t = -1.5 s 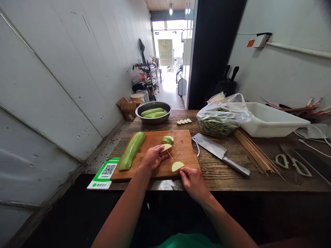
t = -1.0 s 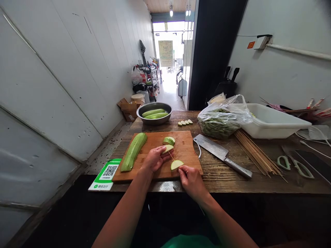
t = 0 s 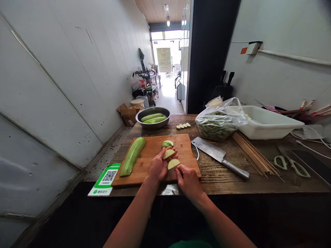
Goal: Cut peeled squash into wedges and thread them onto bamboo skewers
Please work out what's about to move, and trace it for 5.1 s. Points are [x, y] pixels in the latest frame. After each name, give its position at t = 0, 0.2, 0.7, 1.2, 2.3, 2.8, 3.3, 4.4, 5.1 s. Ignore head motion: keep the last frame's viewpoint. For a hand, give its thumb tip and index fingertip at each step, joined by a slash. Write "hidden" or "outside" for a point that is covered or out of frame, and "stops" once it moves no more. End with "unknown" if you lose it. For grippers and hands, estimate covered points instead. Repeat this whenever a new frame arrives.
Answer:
bamboo skewer with squash wedges: [174, 164] [174, 164] [174, 161] [181, 160] [192, 159] [197, 159] [194, 161] [190, 162] [180, 169]
squash wedge: [169, 154] [170, 153] [173, 154] [179, 153] [190, 152] [195, 152] [192, 154] [187, 155] [176, 162]
squash wedge: hidden hidden hidden hidden hidden hidden [175, 150] hidden [166, 146]
small stack of squash wedges: [168, 144] [168, 144] [168, 144] [169, 145] [180, 148] stops
left hand: [166, 149]/[171, 148] [169, 151]/[172, 149] [170, 152]/[173, 150] [168, 150]/[167, 143] [175, 150]/[177, 144] [184, 151]/[180, 142] [176, 154]/[176, 151] [174, 150]/[176, 149] [165, 146]/[167, 145]
right hand: [178, 170]/[176, 176] [178, 169]/[176, 175] [179, 167]/[176, 172] [184, 165]/[182, 170] [194, 165]/[190, 167] [198, 164]/[194, 167] [196, 168]/[192, 171] [193, 169]/[190, 173] [184, 176]/[180, 180]

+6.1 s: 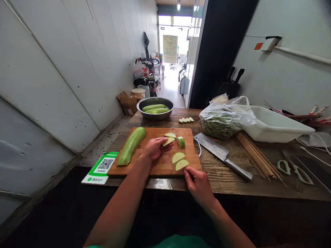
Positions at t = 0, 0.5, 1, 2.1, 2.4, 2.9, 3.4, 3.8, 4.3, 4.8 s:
bamboo skewer with squash wedges: [182, 165] [182, 165] [181, 164] [179, 161] [178, 159] [176, 158] [182, 154] [198, 154] [190, 159] [181, 161]
squash wedge: [178, 157] [179, 157] [178, 157] [176, 154] [175, 152] [174, 151] [180, 147] [196, 148] [188, 153] [179, 154]
squash wedge: [169, 141] [170, 142] [171, 143] [171, 143] [172, 144] [171, 143] [177, 139] [194, 140] [185, 146] [176, 148]
left hand: [168, 140]/[169, 139] [169, 141]/[170, 140] [171, 142]/[171, 142] [172, 143]/[173, 144] [170, 139]/[174, 142] [170, 141]/[174, 142] [168, 139]/[171, 138] [171, 136]/[172, 131] [173, 136]/[169, 135] [167, 138]/[170, 137]
right hand: [186, 171]/[183, 178] [186, 171]/[182, 177] [185, 171]/[183, 179] [181, 167]/[178, 174] [181, 165]/[177, 172] [179, 165]/[175, 170] [186, 161]/[181, 163] [200, 161]/[195, 164] [194, 167]/[189, 171] [185, 168]/[181, 171]

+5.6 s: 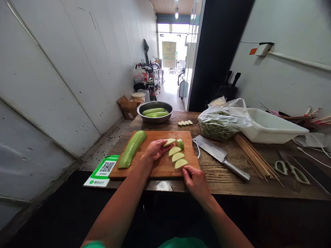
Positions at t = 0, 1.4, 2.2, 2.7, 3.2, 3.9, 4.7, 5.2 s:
bamboo skewer with squash wedges: [180, 163] [178, 159] [173, 148] [174, 146] [175, 146] [175, 152] stops
squash wedge: [178, 156] [177, 155] [172, 142] [173, 141] [173, 141] [173, 142] [172, 146] [173, 147]
squash wedge: [175, 150] [174, 148] [169, 136] stops
squash wedge: [170, 142] [171, 143] [167, 130] [169, 128] [170, 129] [167, 131] stops
left hand: [167, 141]/[169, 140] [167, 139]/[172, 140] [173, 143]/[174, 142] [176, 147]/[176, 146] [176, 147]/[178, 145] [171, 140]/[172, 139] [169, 136]/[171, 135] [169, 135]/[173, 134]
right hand: [184, 169]/[182, 177] [181, 167]/[178, 173] [177, 163]/[172, 166] [178, 161]/[171, 163] [178, 160]/[173, 165] stops

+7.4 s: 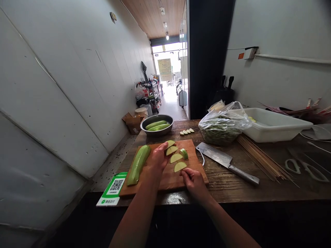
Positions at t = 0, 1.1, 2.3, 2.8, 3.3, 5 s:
bamboo skewer with squash wedges: [178, 163] [181, 162] [180, 161] [189, 157] [190, 153] [253, 113]
squash wedge: [176, 158] [178, 156] [178, 155] [190, 149] [191, 147] hidden
squash wedge: [172, 150] [176, 148] [174, 149] [185, 144] [189, 141] hidden
squash wedge: [170, 143] [172, 142] [171, 143] [181, 138] [186, 136] hidden
left hand: [168, 143]/[171, 143] [174, 146]/[178, 148] [174, 149]/[177, 148] [190, 151]/[189, 146] [197, 157]/[199, 158] unknown
right hand: [182, 173]/[180, 179] [184, 171]/[181, 176] [184, 170]/[180, 174] [205, 176]/[199, 176] [200, 170]/[194, 169] [260, 112]/[262, 110]

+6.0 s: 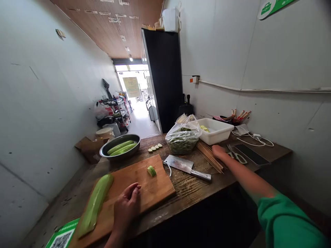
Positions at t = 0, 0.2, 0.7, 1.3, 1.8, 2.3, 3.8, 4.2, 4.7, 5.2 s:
long peeled squash half: [96, 203] [96, 203] [96, 203] [96, 203] [99, 203] [99, 204] [114, 193] [118, 188] [115, 186] [114, 188]
steel cleaver: [186, 167] [186, 167] [186, 167] [188, 167] [184, 167] [188, 165] [145, 169] [134, 176] [133, 172] [134, 170]
bare bamboo skewer: hidden [211, 152] [210, 163] [195, 163] hidden hidden [206, 168] [206, 168] hidden hidden
left hand: [138, 188]/[138, 184] [138, 190]/[139, 185] [156, 174]/[153, 164] [150, 168]/[145, 162] [111, 196]/[102, 187] [110, 201]/[105, 183] [122, 184]/[123, 177] [124, 187]/[128, 181] [118, 184]/[127, 180] [119, 182]/[127, 182]
right hand: [211, 152]/[213, 149] [212, 153]/[214, 150] [214, 171]/[215, 172] [201, 164]/[202, 167] [194, 177]/[191, 172] [193, 172]/[191, 166] [157, 171]/[152, 172] [144, 173]/[141, 174] [142, 169]/[142, 171] [144, 166]/[143, 169]

